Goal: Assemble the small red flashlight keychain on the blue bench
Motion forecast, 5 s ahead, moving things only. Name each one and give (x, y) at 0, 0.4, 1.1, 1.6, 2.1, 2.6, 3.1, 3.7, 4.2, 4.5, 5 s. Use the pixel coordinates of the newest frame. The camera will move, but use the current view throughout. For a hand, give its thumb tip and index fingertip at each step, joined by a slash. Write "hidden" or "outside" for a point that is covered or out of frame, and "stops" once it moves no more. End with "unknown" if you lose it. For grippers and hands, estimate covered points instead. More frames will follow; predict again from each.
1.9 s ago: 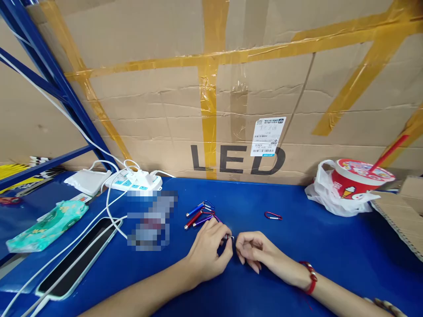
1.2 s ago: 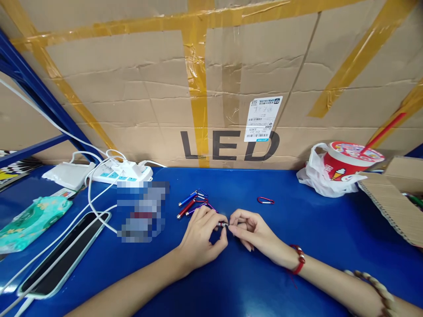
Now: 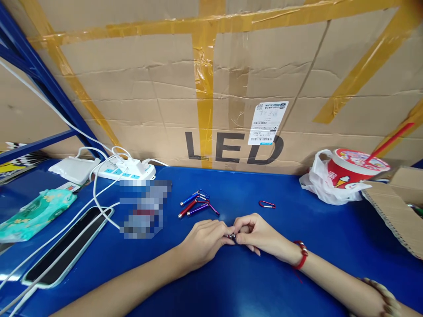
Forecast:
small red flashlight keychain: (230, 237) (229, 241) (232, 240) (231, 234) (228, 231) (223, 226) (221, 225) (220, 228) (219, 223) (223, 222) (224, 220)
left hand: (233, 237)/(232, 239) (233, 242)/(230, 243) (234, 243)/(235, 239) (234, 237)/(236, 231) (235, 232)/(238, 231) (232, 227)/(233, 226) (229, 230)/(228, 221) (230, 230)/(228, 223) (225, 224)/(225, 219) (228, 224)/(228, 216) (227, 221)/(229, 222)
right hand: (229, 237)/(232, 239) (231, 245)/(235, 245) (231, 241)/(232, 244) (231, 236)/(232, 242) (231, 228)/(229, 240) (232, 221)/(232, 237) (230, 216)/(229, 228) (228, 220)/(229, 228) (228, 221)/(232, 230) (233, 215)/(235, 225) (233, 215)/(235, 226)

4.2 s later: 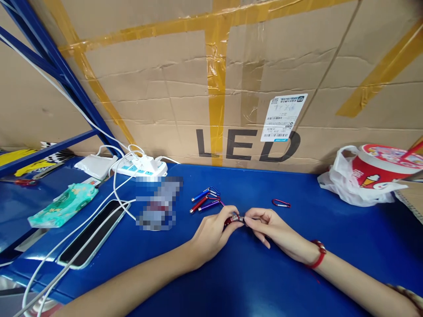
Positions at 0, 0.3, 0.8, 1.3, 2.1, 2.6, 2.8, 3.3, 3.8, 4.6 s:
small red flashlight keychain: (232, 219) (236, 218) (237, 216) (237, 217) (237, 221) (238, 219) (238, 219) (238, 224) (241, 224) (236, 222)
left hand: (238, 221)/(237, 216) (240, 220)/(241, 212) (240, 218)/(242, 219) (241, 218)/(243, 218) (243, 221)/(244, 221) (239, 220)/(245, 219) (240, 221)/(246, 219) (243, 225)/(247, 224) (243, 225)/(250, 218) (239, 223)/(244, 224)

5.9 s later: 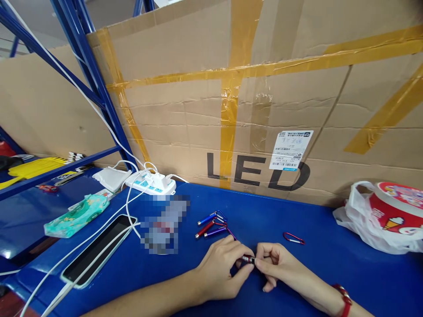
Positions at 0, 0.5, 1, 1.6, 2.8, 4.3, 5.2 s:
small red flashlight keychain: (247, 260) (247, 260) (246, 257) (248, 255) (248, 258) (248, 265) (248, 270)
left hand: (250, 263)/(254, 262) (248, 265)/(254, 266) (251, 259)/(254, 262) (253, 259)/(256, 260) (252, 262)/(257, 263) (253, 269)/(253, 271) (257, 272)/(258, 273)
right hand: (251, 261)/(259, 267) (253, 265)/(259, 270) (251, 261)/(259, 265) (261, 261)/(260, 262) (261, 264)/(259, 263) (263, 269)/(258, 266) (258, 271)/(260, 270)

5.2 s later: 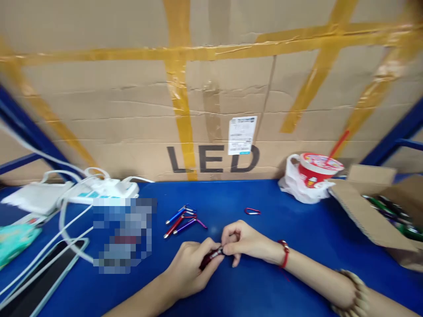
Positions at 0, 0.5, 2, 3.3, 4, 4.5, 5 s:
small red flashlight keychain: (213, 254) (212, 256) (215, 250) (215, 253) (214, 247) (213, 240) (216, 246)
left hand: (221, 254)/(222, 254) (219, 259)/(218, 252) (219, 253)/(223, 249) (218, 255)/(224, 251) (219, 249)/(221, 248) (213, 241)/(217, 242) (216, 245)/(216, 248)
right hand: (220, 253)/(224, 250) (217, 254)/(226, 251) (222, 250)/(226, 254) (224, 253)/(225, 256) (217, 243)/(224, 263) (215, 238)/(222, 256) (213, 246)/(225, 264)

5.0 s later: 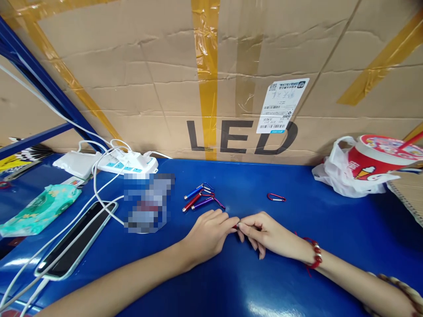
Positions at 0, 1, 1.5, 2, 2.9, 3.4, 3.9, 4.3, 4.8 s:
left hand: (236, 225)/(235, 227) (236, 224)/(238, 230) (237, 227)/(238, 226) (241, 236)/(241, 231) (239, 235)/(242, 231) (241, 237)/(240, 233) (241, 236)/(240, 232) (235, 226)/(238, 227) (236, 222)/(238, 228)
right hand: (234, 226)/(245, 244) (234, 226)/(242, 243) (232, 227)/(241, 241) (232, 238)/(244, 245) (232, 239)/(245, 244) (233, 240)/(246, 244) (235, 236)/(248, 244) (232, 229)/(246, 239) (236, 223)/(243, 234)

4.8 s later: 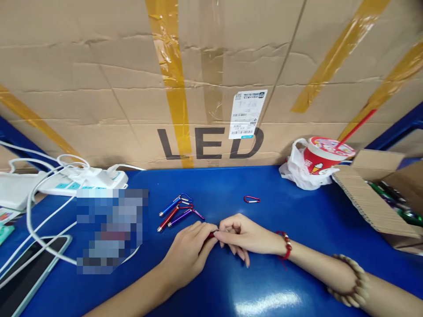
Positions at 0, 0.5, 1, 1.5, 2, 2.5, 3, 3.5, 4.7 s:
left hand: (215, 236)/(218, 240) (217, 236)/(219, 242) (211, 230)/(216, 230) (212, 231)/(215, 234) (214, 235)/(218, 238) (215, 237)/(218, 239) (215, 240)/(216, 241) stops
right hand: (214, 237)/(223, 247) (219, 234)/(229, 245) (221, 233)/(225, 242) (220, 236)/(217, 231) (218, 237)/(214, 232) (218, 240)/(212, 234) (214, 238)/(213, 237) (211, 234)/(209, 230) (211, 243)/(221, 236)

